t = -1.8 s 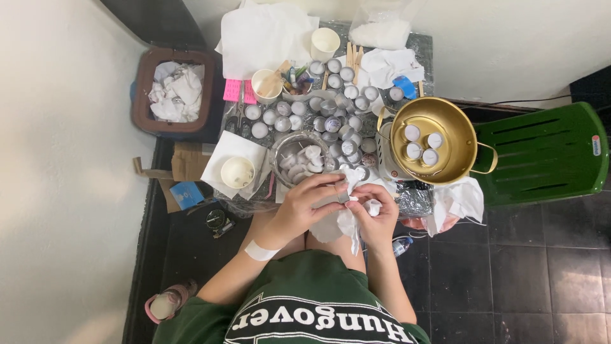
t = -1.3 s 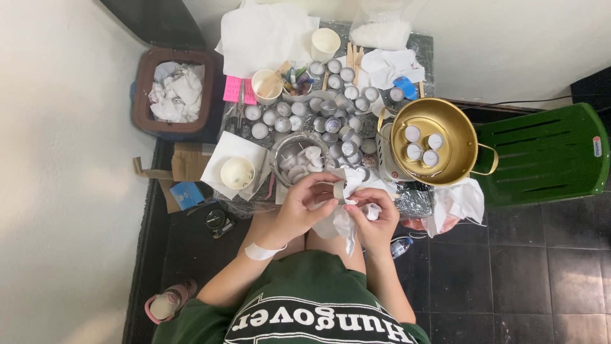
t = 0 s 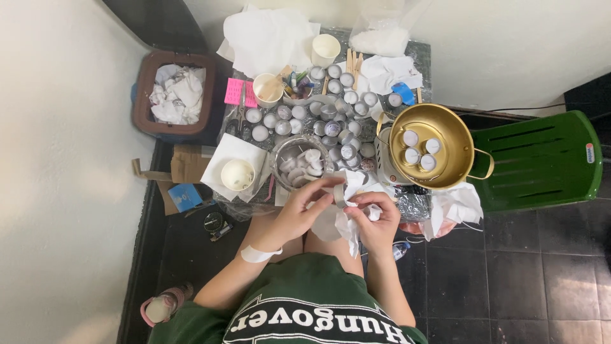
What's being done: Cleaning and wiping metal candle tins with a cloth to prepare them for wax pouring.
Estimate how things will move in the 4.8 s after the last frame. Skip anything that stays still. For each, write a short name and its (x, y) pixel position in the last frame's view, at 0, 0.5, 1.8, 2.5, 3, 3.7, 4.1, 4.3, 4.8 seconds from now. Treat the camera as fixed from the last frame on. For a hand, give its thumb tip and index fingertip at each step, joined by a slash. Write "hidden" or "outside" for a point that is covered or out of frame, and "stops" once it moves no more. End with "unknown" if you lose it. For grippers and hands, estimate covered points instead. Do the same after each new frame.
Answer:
white paper tissue: (347, 215) (343, 215) (368, 212) (378, 215) (380, 206) (350, 185) stops
small metal candle tin: (340, 195) (335, 195) (294, 125) (318, 122) hidden hidden hidden hidden hidden
small metal candle tin: hidden hidden hidden hidden (338, 123) (339, 194) stops
left hand: (332, 199)/(340, 181) (330, 204)/(335, 185) (303, 137)/(296, 116) (322, 128)/(324, 120) (334, 129)/(330, 122) (336, 206)/(343, 182) (337, 202)/(342, 184) (347, 210)/(344, 183) (341, 209)/(344, 183)
right hand: (347, 209)/(360, 201) (341, 212)/(353, 201) (382, 205)/(393, 202) (391, 208)/(400, 206) (392, 209)/(406, 198) (355, 211)/(378, 195) (349, 211)/(382, 186) stops

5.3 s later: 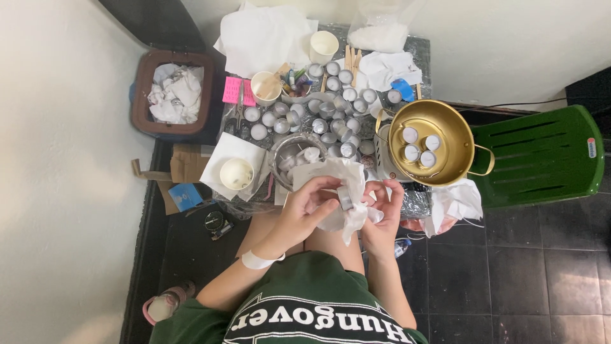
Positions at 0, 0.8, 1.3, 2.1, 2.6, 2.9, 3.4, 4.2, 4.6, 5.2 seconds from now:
white paper tissue: (349, 183) (351, 186) (350, 185) (351, 183) (353, 180) (351, 185) (350, 181) (359, 202) (388, 207) (401, 208)
small metal candle tin: (345, 198) (345, 197) (346, 194) (349, 194) (352, 198) (346, 198) (354, 202) (287, 152) (311, 107) hidden
left hand: (336, 204)/(338, 183) (335, 205)/(338, 184) (340, 210)/(346, 183) (345, 208)/(346, 182) (347, 213)/(349, 188) (343, 208)/(345, 185) (352, 216)/(354, 195) (296, 157)/(290, 141) (315, 117)/(313, 101) (339, 145)/(347, 138)
right hand: (353, 211)/(384, 181) (356, 212)/(382, 184) (353, 207)/(380, 181) (356, 206)/(380, 185) (357, 208)/(385, 185) (355, 214)/(381, 190) (360, 212)/(381, 188) (389, 215)/(407, 201) (428, 216)/(444, 207) (446, 218)/(443, 214)

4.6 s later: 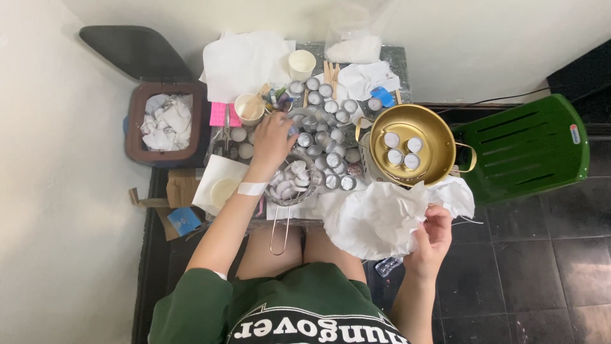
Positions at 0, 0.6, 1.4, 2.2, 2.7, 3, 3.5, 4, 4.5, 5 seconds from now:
white paper tissue: (374, 219) (387, 218) (349, 233) (350, 254) (320, 273) (307, 263) (275, 212) stops
small metal candle tin: hidden (329, 161) (333, 239) (325, 223) (328, 229) stops
left hand: (296, 138)/(293, 123) (320, 163)/(327, 156) (322, 243)/(317, 238) (331, 242)/(318, 203) (333, 249)/(326, 216) (333, 243)/(325, 214) (333, 241)/(326, 217) (335, 248)/(327, 218) (330, 240)/(325, 215) (330, 242)/(325, 217)
right hand: (414, 223)/(427, 213) (431, 224)/(428, 220) (399, 226)/(393, 198) (392, 256)/(368, 218) (343, 252)/(342, 236) (353, 231)/(354, 218) (344, 237)/(342, 233) (345, 240)/(341, 237) (344, 234)/(342, 230) (341, 236)/(341, 234)

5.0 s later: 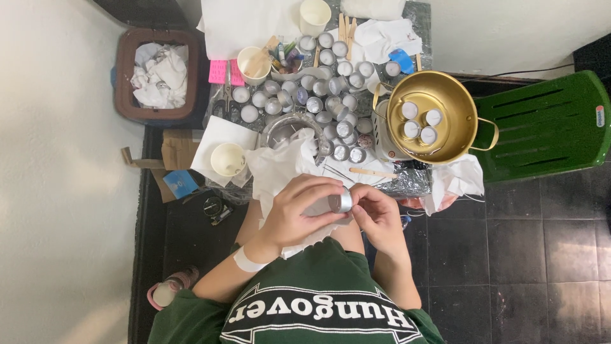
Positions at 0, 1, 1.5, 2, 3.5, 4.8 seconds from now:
white paper tissue: (283, 174) (280, 172) (289, 171) (289, 171) (284, 192) (273, 175)
small metal candle tin: (342, 199) (341, 199) (341, 197) (341, 198) (312, 187) (319, 184)
left hand: (341, 214)/(338, 188) (342, 214)/(340, 188) (342, 216)/(340, 184) (341, 217)/(339, 183) (307, 194)/(318, 173) (325, 201)/(316, 170)
right hand: (351, 208)/(351, 206) (350, 208)/(351, 205) (349, 206)/(350, 202) (349, 205)/(347, 202) (328, 150)/(319, 126) (334, 213)/(334, 189)

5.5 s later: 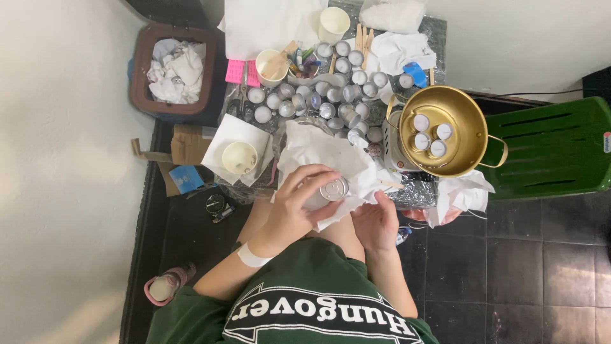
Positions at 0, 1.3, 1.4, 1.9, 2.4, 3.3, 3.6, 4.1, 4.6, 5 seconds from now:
white paper tissue: (330, 164) (326, 173) (332, 169) (315, 166) (328, 168) (339, 169) (341, 171) (347, 182) (388, 191) (364, 185)
small metal candle tin: (332, 187) (345, 203) (338, 195) (334, 192) (346, 202) (349, 208) (349, 204) (315, 186) (343, 203) (347, 195)
left hand: (339, 201)/(337, 176) (346, 222)/(355, 192) (347, 216)/(347, 180) (331, 210)/(347, 185) (337, 216)/(356, 194) (334, 216)/(350, 203) (337, 216)/(349, 197) (321, 201)/(316, 174) (341, 218)/(334, 190) (342, 199)/(347, 183)
right hand: (380, 194)/(368, 177) (358, 208)/(344, 193) (353, 205)/(347, 188) (346, 196)/(338, 195) (352, 207)/(343, 200) (343, 216)/(339, 207) (345, 212)/(340, 199) (385, 202)/(382, 194) (438, 210)/(432, 184) (365, 213)/(375, 196)

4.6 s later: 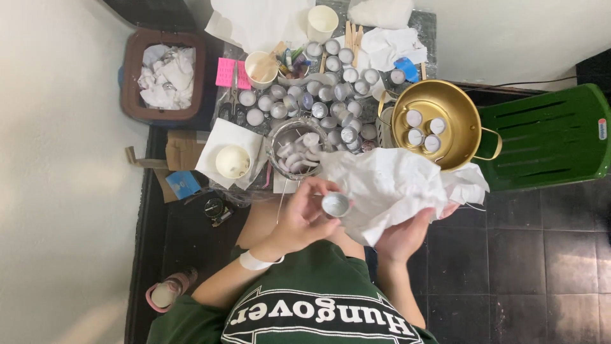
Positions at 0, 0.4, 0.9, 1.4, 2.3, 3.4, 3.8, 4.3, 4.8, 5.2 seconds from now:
white paper tissue: (382, 189) (357, 184) (368, 197) (363, 207) (380, 174) (369, 170) (369, 172) (378, 166) (350, 215) (363, 195)
left hand: (334, 218)/(326, 191) (335, 200)/(340, 183) (341, 213)/(341, 185) (334, 215)/(324, 190) (338, 210)/(340, 200) (339, 206)/(337, 204) (337, 204)/(333, 198) (336, 201)/(334, 195) (336, 206)/(329, 181) (338, 210)/(341, 185)
right hand: (432, 206)/(425, 180) (359, 212)/(369, 195) (359, 212)/(367, 195) (360, 199)/(371, 175) (351, 201)/(355, 193) (348, 200)/(361, 199) (349, 198)/(354, 188) (353, 193)/(358, 189) (349, 195)/(348, 187) (353, 192)/(356, 185)

